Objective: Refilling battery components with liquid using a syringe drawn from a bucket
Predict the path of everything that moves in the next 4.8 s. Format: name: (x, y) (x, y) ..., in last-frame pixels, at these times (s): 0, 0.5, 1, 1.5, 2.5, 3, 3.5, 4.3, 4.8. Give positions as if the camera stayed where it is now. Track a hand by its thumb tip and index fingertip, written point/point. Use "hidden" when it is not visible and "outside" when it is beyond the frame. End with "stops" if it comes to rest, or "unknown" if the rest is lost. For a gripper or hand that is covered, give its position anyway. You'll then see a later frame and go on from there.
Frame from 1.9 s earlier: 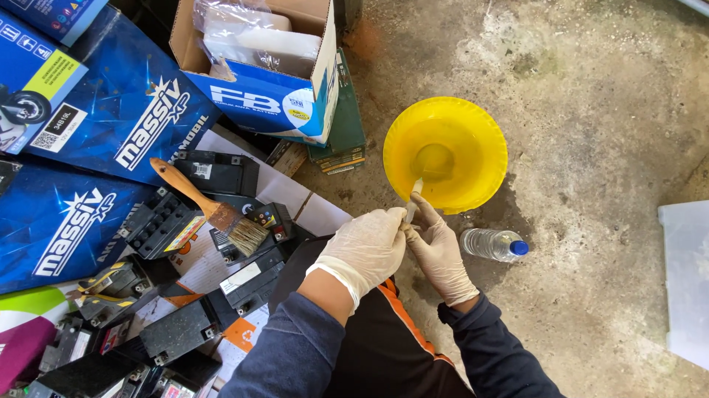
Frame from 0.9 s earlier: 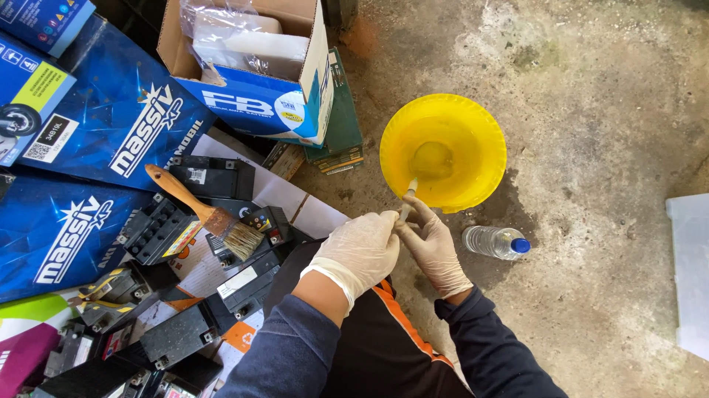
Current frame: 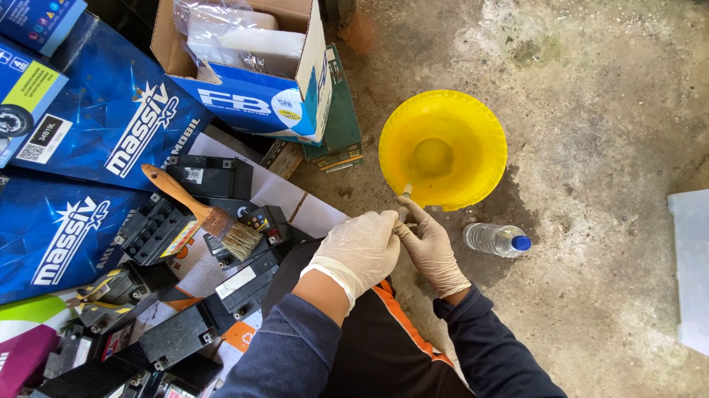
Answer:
clear plastic syringe with green-hub needle: (404, 203) (407, 203) (401, 201) (343, 209) outside outside outside outside outside
left hand: (395, 237)/(387, 236) (395, 238)/(387, 234) (393, 236)/(387, 233) (333, 228)/(309, 192) outside outside outside outside outside
right hand: (393, 221)/(400, 198) (398, 219)/(403, 201) (390, 221)/(393, 205) (354, 219)/(347, 185) outside outside outside outside outside

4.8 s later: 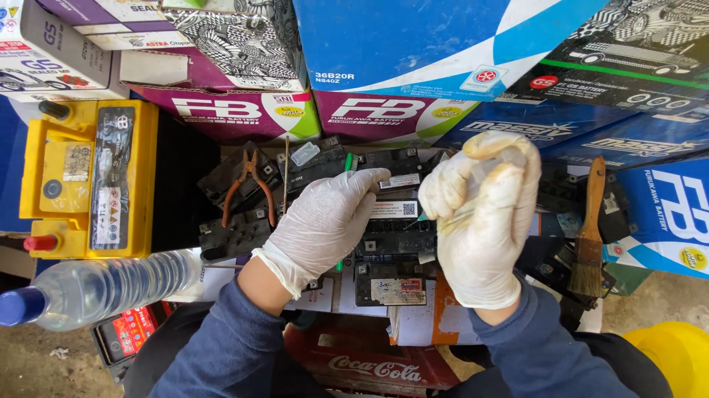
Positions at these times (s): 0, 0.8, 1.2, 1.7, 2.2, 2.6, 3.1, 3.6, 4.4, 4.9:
clear plastic syringe with green-hub needle: (474, 180) (455, 166) (455, 165) (511, 272) outside outside outside outside outside (495, 290)
left hand: (371, 195)/(386, 174) (371, 197)/(385, 174) (371, 196)/(386, 174) (388, 217)/(402, 184) outside outside outside outside outside (449, 376)/(465, 349)
right hand: (508, 170)/(474, 160) (468, 157)/(435, 172) (469, 160)/(436, 170) (496, 248)/(497, 228) (653, 375)/(657, 371) outside outside outside outside (474, 331)/(479, 308)

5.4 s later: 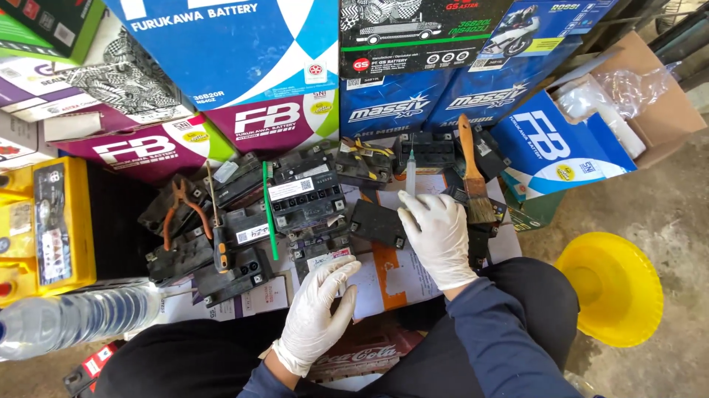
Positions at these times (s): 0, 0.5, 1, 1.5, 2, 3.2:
clear plastic syringe with green-hub needle: (411, 184) (404, 177) (411, 165) (415, 160) (424, 153) (418, 154)
left hand: (352, 289)/(357, 263) (352, 282)/(358, 261) (353, 281)/(359, 260) (352, 278)/(359, 258) (352, 278)/(360, 258) (344, 276)/(352, 258)
right hand: (402, 209)/(401, 194) (397, 206)/(397, 190) (411, 196)/(406, 177) (419, 190)/(419, 167) (438, 169)/(438, 151) (427, 168)/(424, 146)

